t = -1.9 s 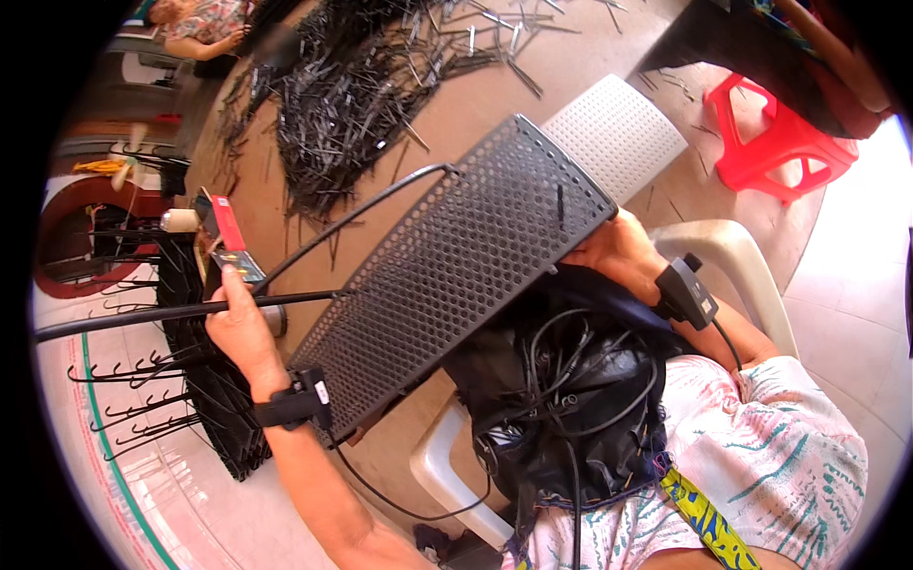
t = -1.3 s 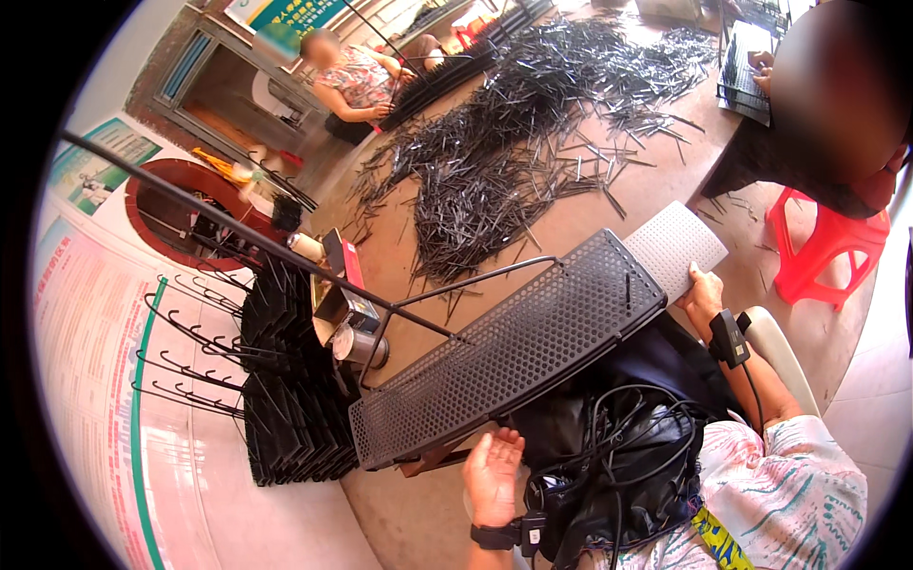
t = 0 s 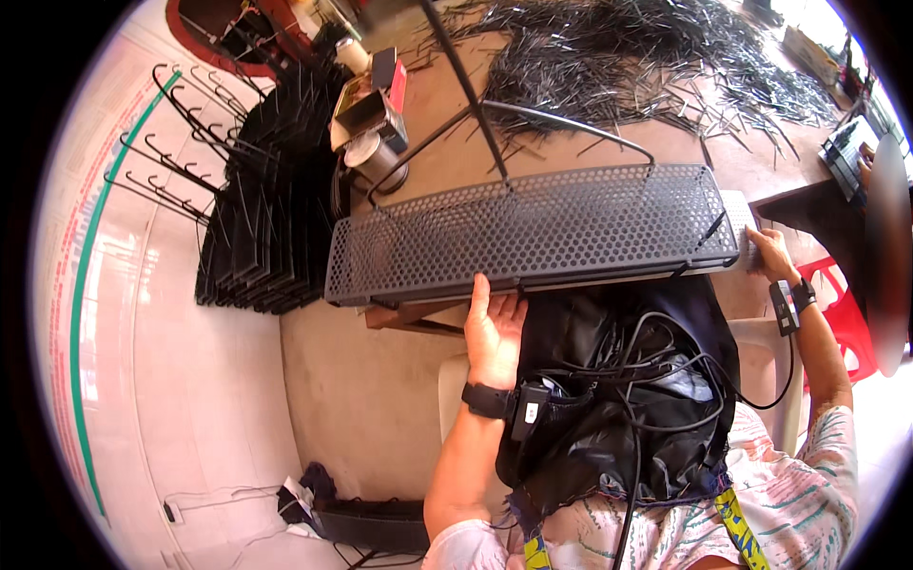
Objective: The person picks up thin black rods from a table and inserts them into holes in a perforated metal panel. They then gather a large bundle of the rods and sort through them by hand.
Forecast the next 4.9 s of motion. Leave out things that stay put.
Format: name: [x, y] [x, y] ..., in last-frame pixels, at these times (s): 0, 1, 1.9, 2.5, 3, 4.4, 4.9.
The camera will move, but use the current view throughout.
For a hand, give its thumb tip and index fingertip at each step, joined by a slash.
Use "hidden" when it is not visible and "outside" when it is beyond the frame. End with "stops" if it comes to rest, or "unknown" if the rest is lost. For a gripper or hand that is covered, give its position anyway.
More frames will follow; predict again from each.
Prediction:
black perforated metal panel with hanger: [531, 235] [552, 225] [593, 207] [572, 194] stops
thin black rod: [712, 227] [712, 227] [721, 210] [725, 201] [728, 194] [730, 197] [720, 208]
left hand: [478, 280]/[497, 280] [469, 270]/[485, 265] [543, 226]/[549, 228] [741, 215]/[735, 169] [745, 222]/[736, 175] [745, 218]/[737, 171] [728, 216]/[717, 165]
right hand: [748, 221]/[748, 240] [720, 223]/[719, 230] [748, 192]/[745, 201] [758, 191]/[764, 190] [765, 194]/[767, 190] [768, 192]/[768, 190] [743, 183]/[753, 190]

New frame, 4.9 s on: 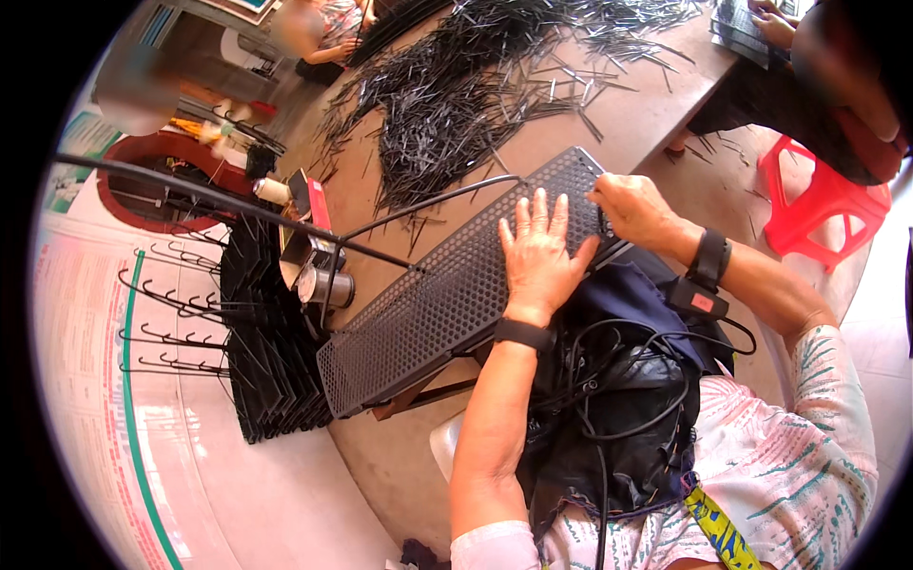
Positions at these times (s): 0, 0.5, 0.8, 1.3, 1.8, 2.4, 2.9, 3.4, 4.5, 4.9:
thin black rod: [601, 219] [606, 170] [664, 162] [608, 185] [547, 211] [478, 251] [389, 321] hidden hidden hidden
thin black rod: hidden [603, 214] [603, 214] [603, 200] [585, 224] [488, 250] [399, 318] hidden hidden hidden
left hand: [594, 241]/[559, 195] [596, 230]/[561, 189] [591, 228]/[560, 192] [564, 218]/[553, 193] [523, 232]/[543, 226] [492, 278]/[510, 287] [397, 338]/[403, 329] [381, 359]/[385, 350] [382, 352]/[386, 345] [381, 338]/[386, 334]
right hand: [593, 198]/[609, 196] [612, 127]/[618, 136] [636, 130]/[633, 139] [603, 186]/[610, 180] [559, 177]/[556, 187] [475, 251]/[475, 253] [393, 319]/[392, 311] [281, 343]/[280, 334] [354, 443]/[321, 428] [543, 445]/[492, 425]

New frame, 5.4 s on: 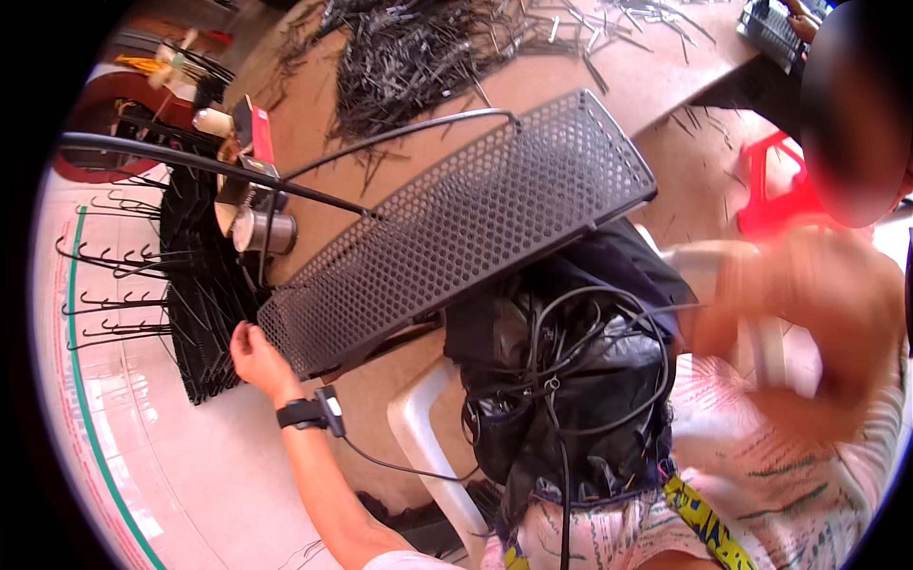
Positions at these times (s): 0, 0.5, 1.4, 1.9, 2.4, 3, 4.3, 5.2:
black perforated metal panel with hanger: [435, 249] [451, 238] [554, 166] [573, 151] [548, 183] [526, 235] [513, 244] [549, 195]
left hand: [247, 332]/[242, 327] [260, 323]/[279, 325] [326, 249]/[352, 252] [361, 236]/[383, 237] [353, 265]/[366, 266] [348, 328]/[358, 322] [359, 327]/[368, 328] [298, 163]/[292, 162]
right hand: [705, 345]/[679, 317] [633, 115]/[636, 139] [712, 50]/[718, 68] [731, 54]/[732, 77] [720, 65]/[717, 94] [696, 107]/[681, 124] [687, 139]/[670, 141] [759, 86]/[754, 101]

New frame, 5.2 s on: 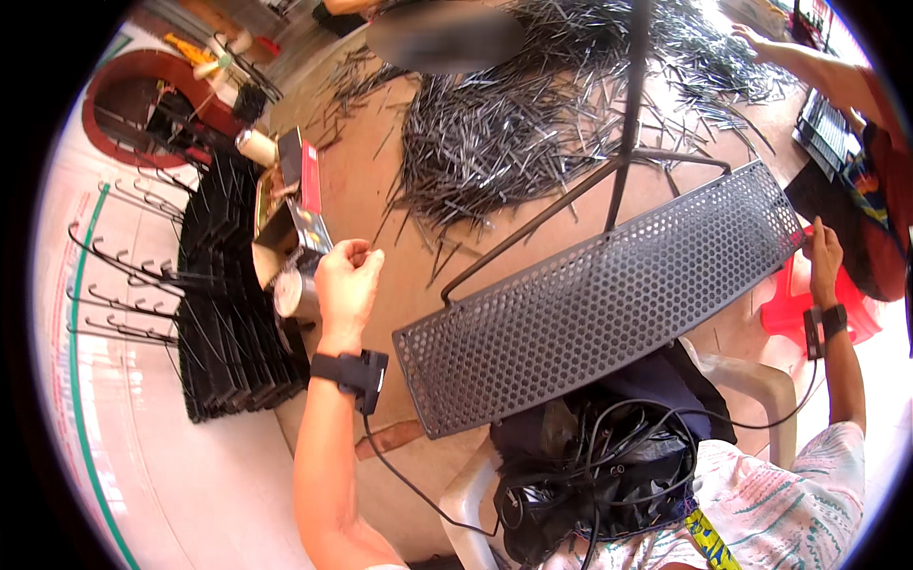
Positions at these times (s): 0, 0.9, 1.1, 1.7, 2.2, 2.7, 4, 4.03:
black perforated metal panel with hanger: [613, 302] [645, 284] stops
bundle of thin black rods: hidden [525, 81] [525, 81] [513, 87] [552, 111] [574, 103] [565, 101] [566, 99]
left hand: [377, 253]/[366, 247] [508, 104]/[453, 101] [501, 106]/[462, 106] [484, 118]/[456, 115] [524, 151]/[495, 114] [549, 145]/[517, 112] [534, 138]/[521, 137] [535, 136]/[527, 138]
right hand: [818, 220]/[809, 231] [783, 300]/[794, 296] [792, 300]/[801, 291] [781, 303]/[789, 295] [776, 309]/[784, 304] stops

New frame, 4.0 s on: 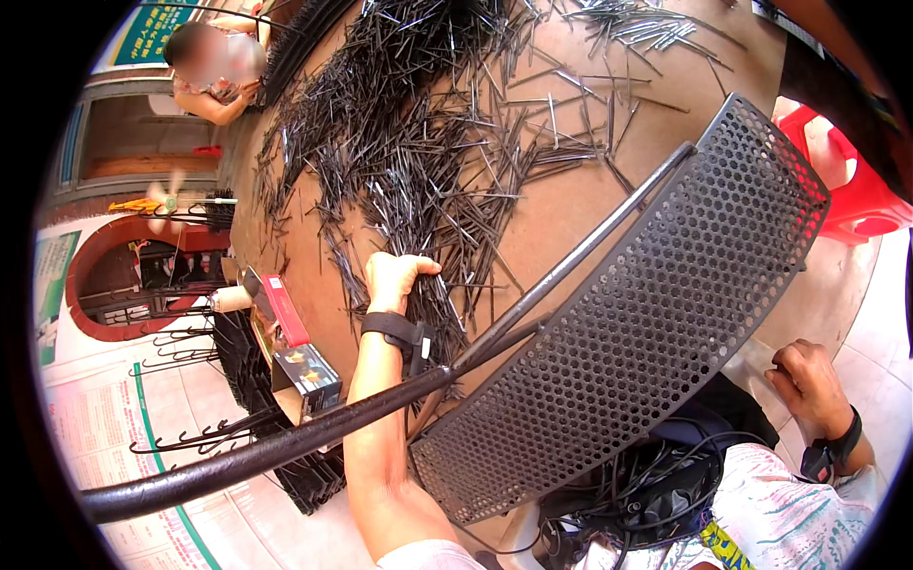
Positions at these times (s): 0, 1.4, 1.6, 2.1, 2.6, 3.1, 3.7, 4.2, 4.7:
bundle of thin black rods: [414, 249] [354, 327] [351, 329] [299, 355] [253, 356] [272, 376] [270, 368] [281, 386] [286, 384]
left hand: [429, 263]/[424, 267] [374, 303]/[362, 271] [362, 298]/[348, 267] [308, 288]/[300, 279] [265, 273]/[280, 265] [277, 307]/[285, 295] [301, 298]/[304, 276] [295, 304]/[296, 283] [311, 314]/[303, 311]

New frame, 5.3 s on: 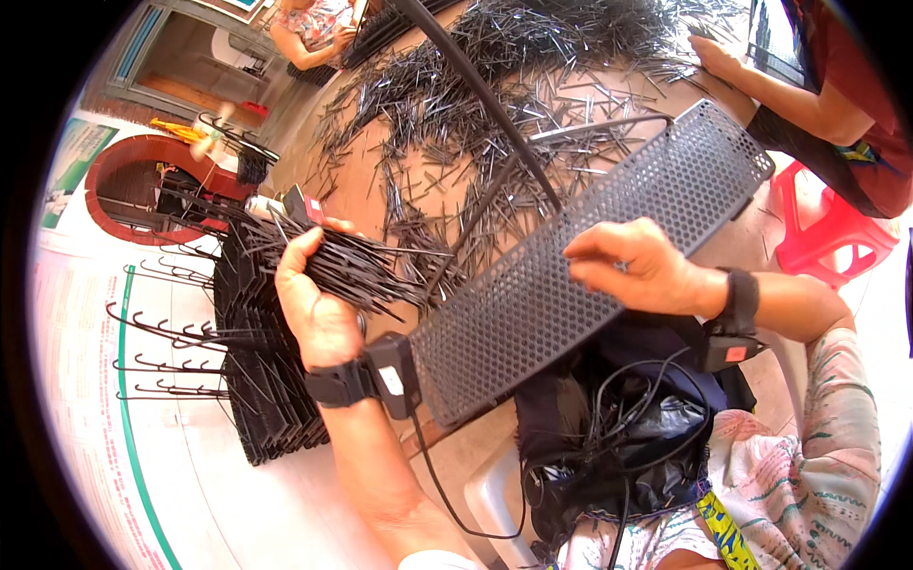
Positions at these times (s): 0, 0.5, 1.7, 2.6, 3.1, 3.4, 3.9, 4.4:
bundle of thin black rods: [335, 265] [474, 447] [462, 442] [463, 441] [468, 439] [464, 438] [468, 435] hidden
thin black rod: hidden [536, 395] [417, 355] [423, 368] stops
thin black rod: hidden hidden hidden hidden [422, 414] [410, 391] [402, 369] [401, 368]
left hand: [321, 238]/[327, 228] [461, 437]/[467, 418] [482, 457]/[481, 434] [481, 454]/[479, 432] [488, 453]/[474, 416] [484, 453]/[481, 431] [485, 449]/[485, 427] unknown
right hand: [578, 263]/[571, 251] [564, 425]/[556, 411] [398, 355]/[398, 351] [403, 378]/[402, 373] [416, 403]/[412, 398] [401, 369]/[399, 367] [400, 358]/[398, 354] [400, 360]/[394, 357]

